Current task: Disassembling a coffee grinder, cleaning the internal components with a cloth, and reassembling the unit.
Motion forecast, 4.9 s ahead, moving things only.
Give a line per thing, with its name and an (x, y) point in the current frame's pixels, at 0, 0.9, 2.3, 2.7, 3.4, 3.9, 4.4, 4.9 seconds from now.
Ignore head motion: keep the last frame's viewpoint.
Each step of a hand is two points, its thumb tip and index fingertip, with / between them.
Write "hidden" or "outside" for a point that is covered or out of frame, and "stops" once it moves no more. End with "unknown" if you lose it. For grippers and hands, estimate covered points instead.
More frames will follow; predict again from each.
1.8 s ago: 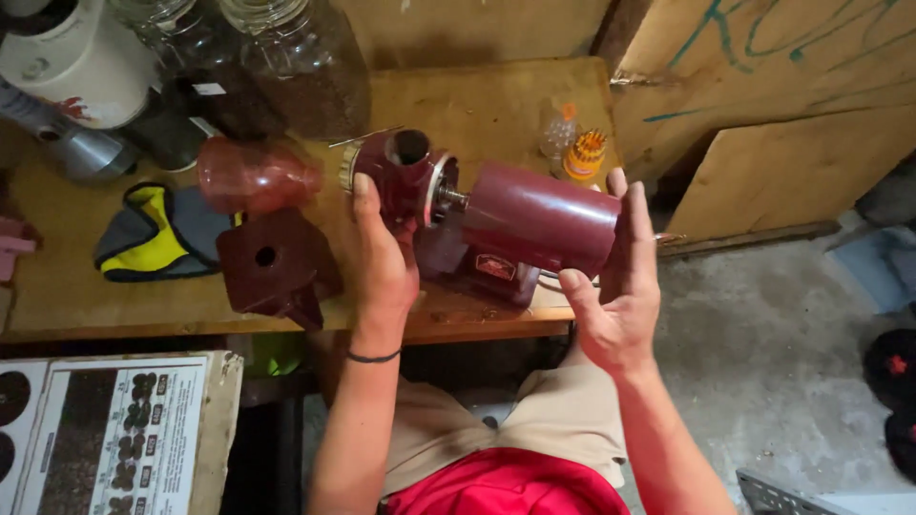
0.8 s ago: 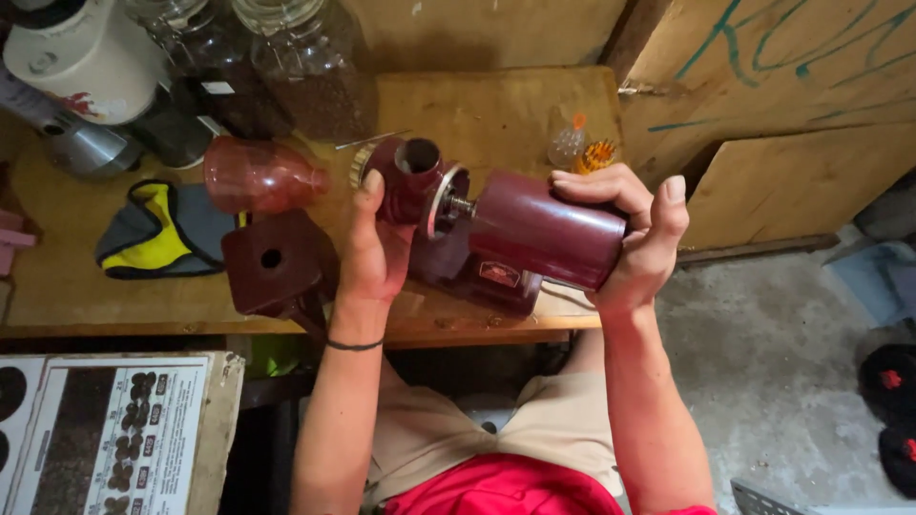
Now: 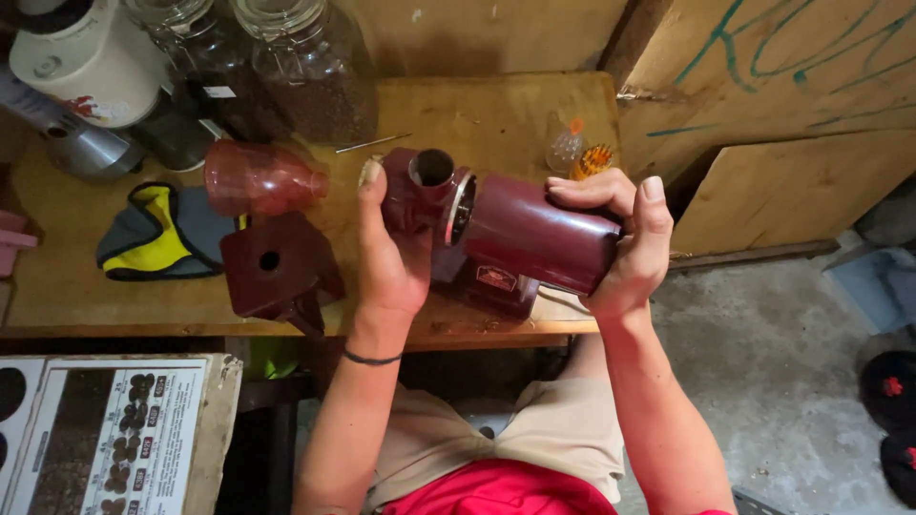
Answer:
left hand: (371, 155)/(402, 158) (391, 159)/(417, 162) (388, 160)/(424, 160) (393, 157)/(432, 158) (391, 159)/(425, 153) (389, 157)/(418, 151) (389, 157)/(413, 149) (390, 152)/(409, 143)
right hand: (656, 188)/(556, 199) (639, 188)/(555, 199) (627, 193)/(557, 202) (624, 194)/(558, 201) (619, 193)/(556, 198) (618, 198)/(554, 195) (638, 180)/(553, 183) (631, 180)/(552, 184)

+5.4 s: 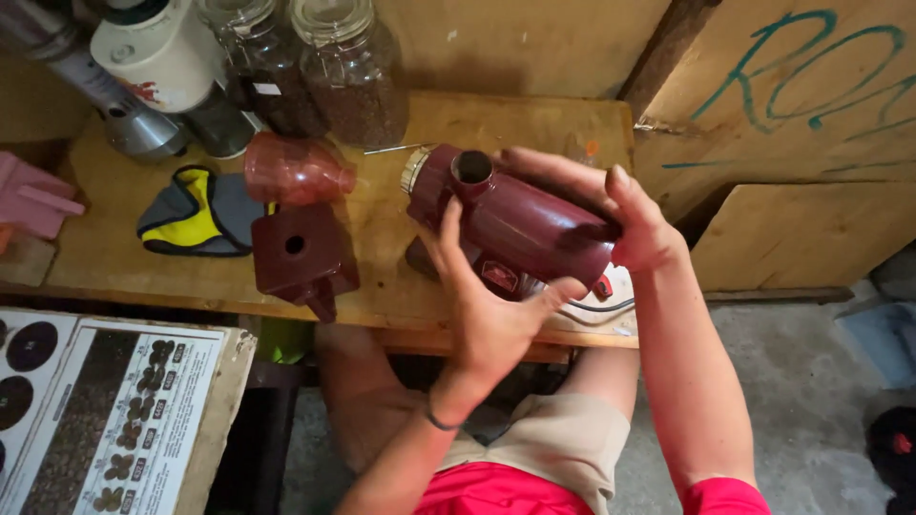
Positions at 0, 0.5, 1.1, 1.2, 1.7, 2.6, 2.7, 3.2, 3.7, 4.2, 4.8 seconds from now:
maroon grinder head with dial: (448, 185) (450, 174) (466, 173) (466, 176) (475, 177) (477, 178) (479, 179) (475, 181) stops
maroon grinder motor body with base: (534, 237) (537, 234) (545, 233) (543, 236) (550, 238) stops
long metal bolt: hidden hidden (629, 246) (629, 246) (627, 250) (687, 286) (693, 285) (691, 278) (680, 274) (718, 269) (620, 248)
left hand: (577, 280)/(453, 196) (602, 283)/(463, 208) (602, 280)/(477, 206) (600, 283)/(478, 207) (606, 287)/(485, 212) (612, 294)/(484, 216) (614, 293)/(486, 214) (610, 293)/(485, 216) (606, 296)/(483, 216) (613, 300)/(479, 217) (613, 307)/(476, 217)
right hand: (621, 171)/(510, 156) (587, 172)/(516, 152) (643, 150)/(611, 158) (634, 193)/(621, 194) (641, 258)/(642, 266) (724, 321)/(738, 323) (727, 317)/(740, 318) (696, 295)/(710, 294) (680, 293)/(696, 291) (751, 299)/(769, 314) (623, 253)/(622, 252)

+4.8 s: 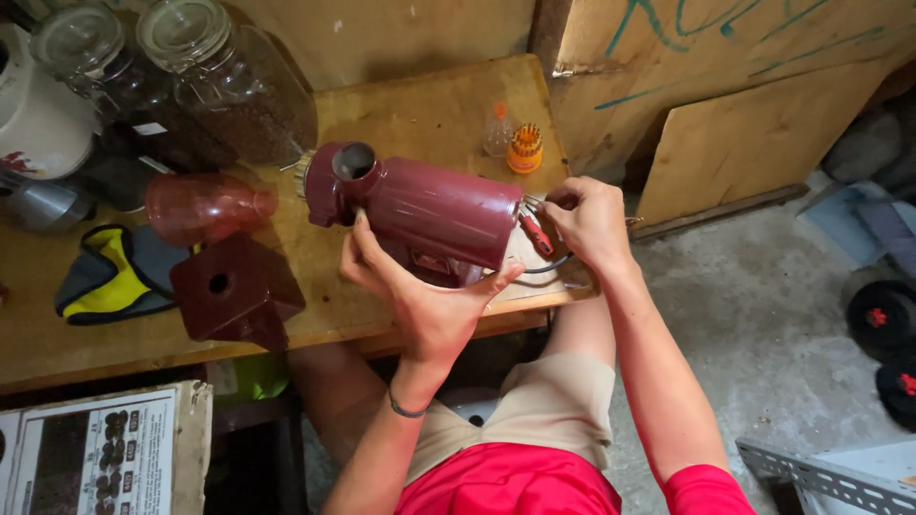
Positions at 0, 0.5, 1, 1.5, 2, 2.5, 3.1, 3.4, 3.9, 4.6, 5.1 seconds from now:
maroon grinder head with dial: (339, 182) (341, 182) (334, 184) (333, 183) (327, 183) (321, 185) (274, 189) (273, 208) (306, 253) (337, 294) (141, 384)
maroon grinder motor body with base: (441, 220) (440, 219) (447, 223) (455, 217) (460, 215) (460, 216) (465, 217) (463, 216) (462, 212) (442, 201) (440, 202)
left hand: (523, 269)/(359, 215) (493, 276)/(356, 217) (305, 192)/(308, 193) (313, 151)/(347, 163) (299, 148)/(334, 163) (282, 145)/(324, 159) (201, 159)/(242, 174) (197, 191)/(246, 178) (241, 236)/(299, 230) (275, 280)/(330, 257) (46, 362)/(127, 333)
right hand: (550, 207)/(550, 207) (549, 194)/(564, 211) (458, 250)/(487, 158) (466, 206)/(474, 181) (461, 202)/(472, 183) (465, 204)/(474, 183) (463, 205)/(473, 183) (462, 208)/(472, 179) (457, 208)/(463, 184) (407, 212)/(402, 214) (93, 274)/(119, 273)

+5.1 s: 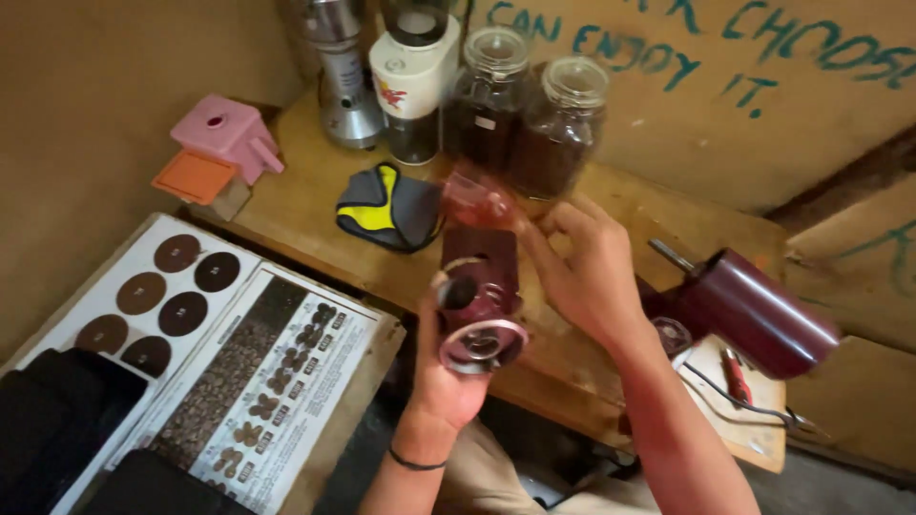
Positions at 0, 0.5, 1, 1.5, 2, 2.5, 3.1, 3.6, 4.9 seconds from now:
maroon grinder head with dial: (477, 318) (389, 289) (395, 294) (434, 307) (555, 388) (608, 451) (626, 432) (623, 447) (626, 427)
gray and yellow cloth: (388, 209) (378, 215) (389, 226) (472, 172) (689, 446) (641, 472) (645, 496) (640, 489) (654, 465)
left hand: (442, 264)/(481, 273) (344, 258)/(382, 265) (349, 260)/(385, 264) (384, 277)/(420, 283) (536, 369)/(545, 357) (594, 397)/(605, 417) (648, 391)/(570, 401) (617, 405)/(601, 407) (643, 388)/(591, 391)
right hand: (527, 227)/(541, 237) (367, 180)/(388, 172) (350, 188)/(383, 190) (541, 159)/(565, 153) (714, 455)/(728, 429) (661, 489)/(659, 464) (654, 506)/(647, 479) (649, 501)/(641, 478) (666, 483)/(650, 455)

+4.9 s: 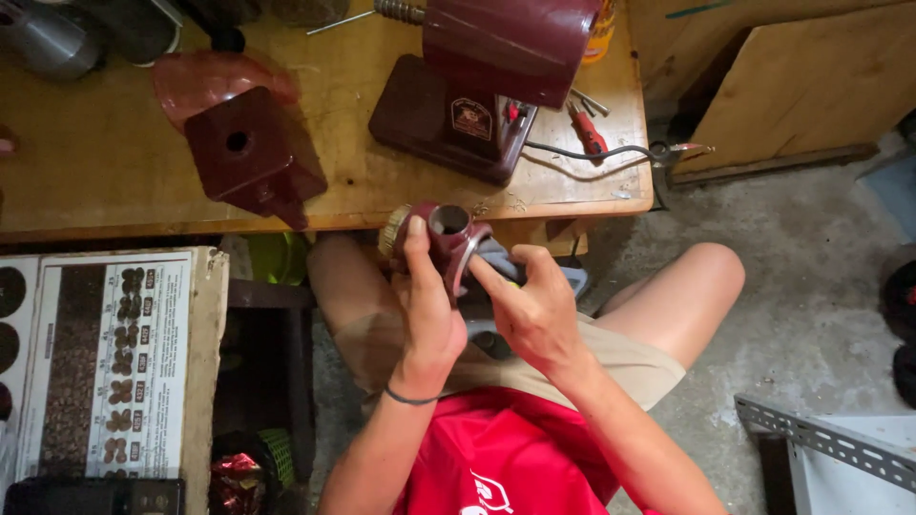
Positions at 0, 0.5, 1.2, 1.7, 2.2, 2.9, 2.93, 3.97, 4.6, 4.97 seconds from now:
maroon grinder head with dial: (441, 248) (438, 237) (433, 243) (429, 235) (429, 255) (423, 249) (426, 252) (407, 240) (419, 253) (422, 269)
gray and yellow cloth: (507, 267) (472, 261) (485, 265) (466, 269) (481, 256) (473, 269) (469, 257) (481, 268) (463, 305) (483, 275)
left hand: (415, 201)/(412, 227) (380, 202)/(415, 202) (384, 194)/(436, 210) (380, 199)/(437, 207) (387, 203)/(444, 221) (380, 210)/(436, 230) (381, 210)/(439, 229) (376, 203)/(392, 210) (368, 197)/(392, 198) (373, 235)/(418, 233)
right hand: (497, 282)/(468, 264) (476, 278)/(448, 257) (489, 268)/(475, 254) (452, 287)/(425, 263) (485, 266)/(454, 257) (493, 276)/(471, 251) (479, 281)/(457, 251) (469, 284)/(449, 270) (494, 268)/(470, 241) (486, 310)/(459, 279)

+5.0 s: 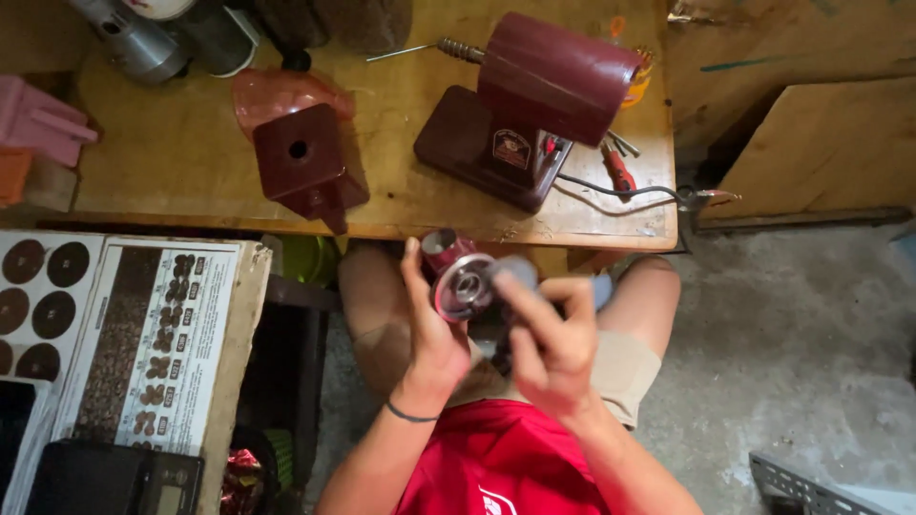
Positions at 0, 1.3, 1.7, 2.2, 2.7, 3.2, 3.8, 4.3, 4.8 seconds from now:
maroon grinder head with dial: (458, 276) (488, 294) (479, 298) (473, 290) (479, 278) (471, 275) (469, 286) (476, 290) (469, 286)
gray and yellow cloth: (518, 286) (508, 304) (514, 311) (520, 313) (541, 310) (576, 307) (542, 311) (537, 298) (508, 316)
left hand: (418, 240)/(458, 243) (454, 256)/(486, 266) (444, 261)/(481, 267) (434, 256)/(467, 265) (439, 244)/(476, 254) (431, 239)/(456, 244) (437, 255)/(478, 263) (441, 259)/(480, 275) (432, 255)/(467, 272)
right hand: (516, 320)/(495, 287) (510, 319)/(489, 301) (514, 318)/(496, 291) (538, 310)/(521, 286) (503, 325)/(477, 299) (517, 305)/(498, 283) (484, 341)/(466, 317) (499, 324)/(483, 302) (513, 315)/(496, 296)

